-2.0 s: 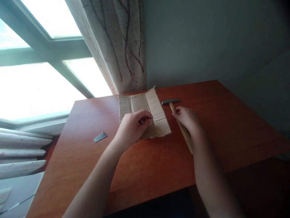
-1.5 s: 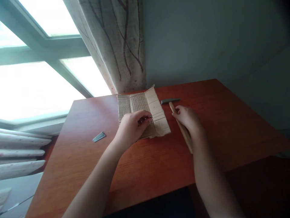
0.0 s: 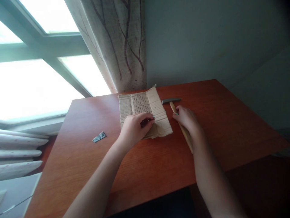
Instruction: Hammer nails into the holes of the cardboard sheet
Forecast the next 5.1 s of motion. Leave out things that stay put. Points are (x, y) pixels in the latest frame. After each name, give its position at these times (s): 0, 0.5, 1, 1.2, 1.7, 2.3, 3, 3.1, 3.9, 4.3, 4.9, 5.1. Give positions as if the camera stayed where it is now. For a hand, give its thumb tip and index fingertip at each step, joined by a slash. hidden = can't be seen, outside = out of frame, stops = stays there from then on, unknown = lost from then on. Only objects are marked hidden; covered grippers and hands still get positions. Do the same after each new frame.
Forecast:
wooden-handled hammer: (177, 113) (181, 102) (181, 110) (183, 108) (184, 110) (185, 112) (183, 114) (182, 114) (182, 116) (189, 114) (182, 120) (183, 119)
left hand: (150, 122)/(153, 122) (151, 122)/(154, 122) (152, 122)/(154, 122) (151, 122)/(154, 122) (151, 122)/(154, 122) (151, 122)/(154, 122) (151, 122)/(154, 123) (151, 123)/(153, 124) (152, 123)/(153, 124) (148, 126)/(151, 120) (147, 131)/(148, 119) (147, 131)/(148, 119)
right hand: (175, 114)/(176, 113) (181, 105)/(181, 102) (182, 112)/(185, 120) (182, 112)/(182, 113) (181, 114)/(181, 113) (180, 116)/(183, 114) (178, 118)/(181, 115) (178, 119)/(181, 115) (178, 121)/(181, 118) (185, 119)/(187, 117) (179, 124)/(181, 120) (178, 125)/(180, 120)

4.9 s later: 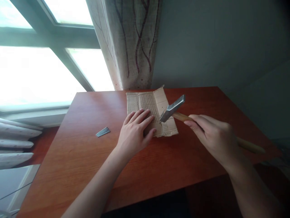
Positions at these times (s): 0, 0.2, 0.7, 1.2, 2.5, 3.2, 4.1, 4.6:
wooden-handled hammer: (190, 121) (191, 120) (187, 120) (190, 119) (215, 91) (213, 94) stops
left hand: (153, 129)/(154, 118) (154, 129)/(155, 117) (154, 128)/(154, 117) (154, 128)/(154, 117) (148, 124)/(148, 113) (101, 134)/(101, 134) (105, 135)/(105, 136) (105, 136)/(105, 137)
right hand: (187, 124)/(189, 121) (187, 125)/(187, 121) (185, 124)/(187, 121) (188, 123)/(189, 121) (206, 89)/(202, 106) (204, 92)/(199, 109) stops

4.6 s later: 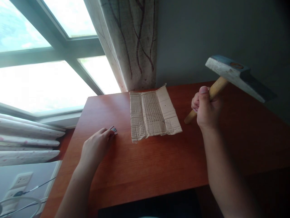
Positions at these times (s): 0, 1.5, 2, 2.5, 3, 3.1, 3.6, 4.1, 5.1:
wooden-handled hammer: (216, 89) (219, 89) (219, 89) (219, 89) (219, 89) (218, 89) (197, 103) (188, 110) (186, 112)
small steel nail: (111, 128) (159, 114) (159, 115) (159, 115) (161, 117) (162, 117) (162, 118) stops
left hand: (113, 135)/(113, 136) (160, 117)/(159, 117) (160, 118)/(160, 118) (159, 118)/(160, 118) (159, 119)/(160, 119) (159, 119)/(161, 119) (160, 119)/(161, 120) stops
right hand: (206, 87)/(202, 106) (207, 86)/(205, 105) (209, 86)/(205, 104) (210, 86)/(205, 105) (208, 87)/(205, 104) (208, 86)/(205, 104) (191, 107)/(200, 115) (182, 115)/(197, 121) (181, 115)/(197, 123)

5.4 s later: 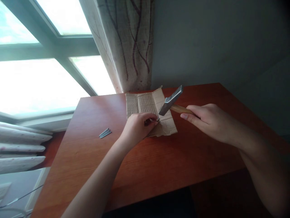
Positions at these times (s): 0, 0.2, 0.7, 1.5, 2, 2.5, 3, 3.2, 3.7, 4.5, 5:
wooden-handled hammer: (186, 111) (187, 113) (186, 115) (178, 119) (179, 119) (213, 87) (211, 95) (207, 93) (209, 93) (212, 93) (213, 94)
left hand: (155, 122)/(157, 121) (155, 125)/(156, 118) (154, 127)/(156, 116) (154, 127)/(156, 117) (155, 127)/(156, 117) (155, 127)/(155, 117) (154, 127)/(155, 117) (155, 126)/(155, 116) (151, 122)/(152, 113) (107, 135)/(107, 135) (109, 135)/(109, 138)
right hand: (181, 115)/(196, 122) (181, 115)/(196, 123) (180, 119)/(196, 127) (175, 122)/(187, 129) (175, 123)/(186, 128) (199, 88)/(202, 100) (201, 93)/(199, 105) (196, 97)/(194, 107) (197, 96)/(194, 110) (198, 96)/(196, 109) (199, 96)/(196, 110)

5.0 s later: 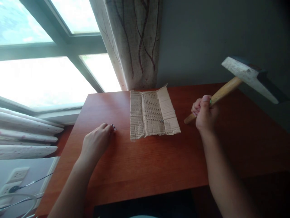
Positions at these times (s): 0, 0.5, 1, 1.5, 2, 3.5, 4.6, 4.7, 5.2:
wooden-handled hammer: (222, 93) (223, 92) (227, 91) (229, 91) (228, 92) (189, 113) (185, 117) (188, 116) (190, 114)
small steel nail: hidden (130, 114) (158, 114) (158, 116) (158, 117) (158, 118) stops
left hand: (113, 131)/(112, 133) (132, 119)/(129, 115) (157, 117)/(158, 118) (157, 118)/(157, 119) (156, 119)/(157, 119) (156, 121)/(158, 122) (156, 121)/(156, 124) (156, 121)/(156, 123) (156, 122)/(158, 123)
right hand: (207, 95)/(203, 110) (208, 95)/(204, 109) (212, 95)/(206, 109) (213, 95)/(206, 109) (212, 95)/(206, 109) (191, 119)/(203, 127) (190, 123)/(200, 130) (190, 124)/(201, 129) (193, 122)/(206, 130)

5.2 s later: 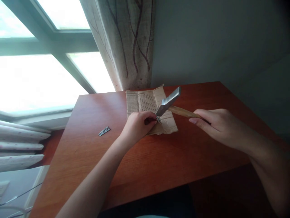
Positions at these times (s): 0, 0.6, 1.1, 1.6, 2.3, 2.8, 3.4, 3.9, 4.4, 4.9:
wooden-handled hammer: (186, 113) (184, 117) (180, 118) (186, 114) (224, 91) (216, 97) (212, 98) (212, 98) stops
left hand: (154, 122)/(155, 123) (151, 124)/(151, 116) (151, 125)/(151, 117) (150, 124)/(151, 117) (151, 125)/(151, 117) (148, 121)/(150, 114) (101, 129)/(101, 130) (105, 133)/(104, 135) (105, 132)/(105, 134) (107, 134)/(106, 137)
right hand: (190, 120)/(202, 127) (188, 123)/(197, 129) (184, 124)/(194, 130) (189, 122)/(199, 128) (202, 94)/(201, 109) (195, 99)/(196, 113) (192, 101)/(194, 114) stops

